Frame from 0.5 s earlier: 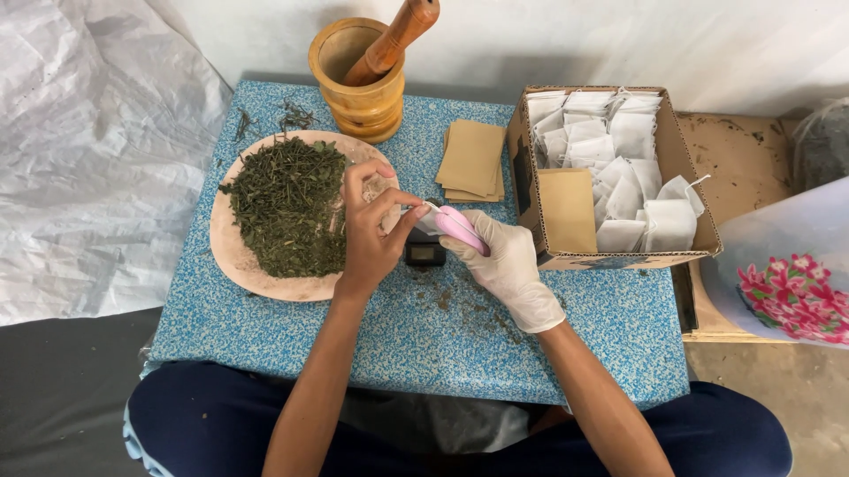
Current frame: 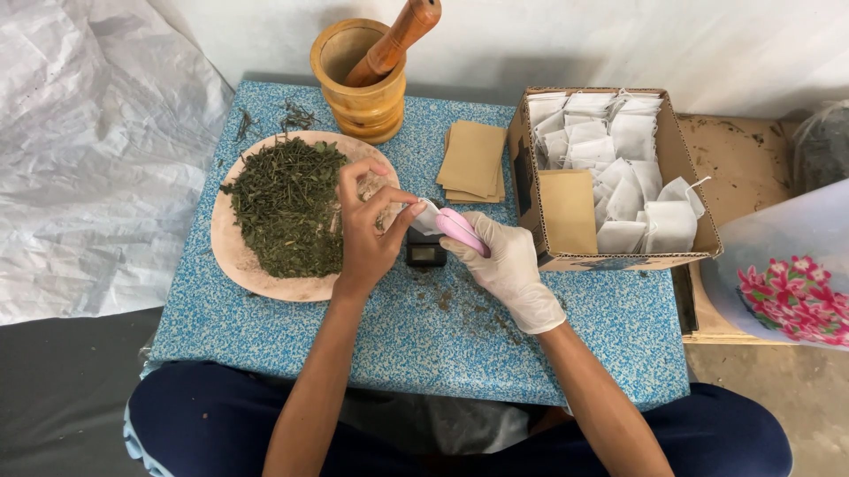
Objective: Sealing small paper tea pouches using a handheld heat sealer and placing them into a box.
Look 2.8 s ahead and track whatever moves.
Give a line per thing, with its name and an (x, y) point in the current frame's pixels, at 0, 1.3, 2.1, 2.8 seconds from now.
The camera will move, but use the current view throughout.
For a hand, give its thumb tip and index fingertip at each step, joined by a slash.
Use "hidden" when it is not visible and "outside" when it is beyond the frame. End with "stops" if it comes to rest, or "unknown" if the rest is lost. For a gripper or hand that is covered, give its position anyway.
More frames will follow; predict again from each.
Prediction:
white paper tea pouch: (426, 219) (417, 213) (363, 179) (432, 221)
left hand: (422, 200)/(411, 209) (408, 193)/(398, 202) (342, 172)/(337, 181) (422, 204)/(416, 201)
right hand: (437, 241)/(452, 223) (435, 242)/(448, 226) (443, 240)/(454, 227) (436, 249)/(458, 207)

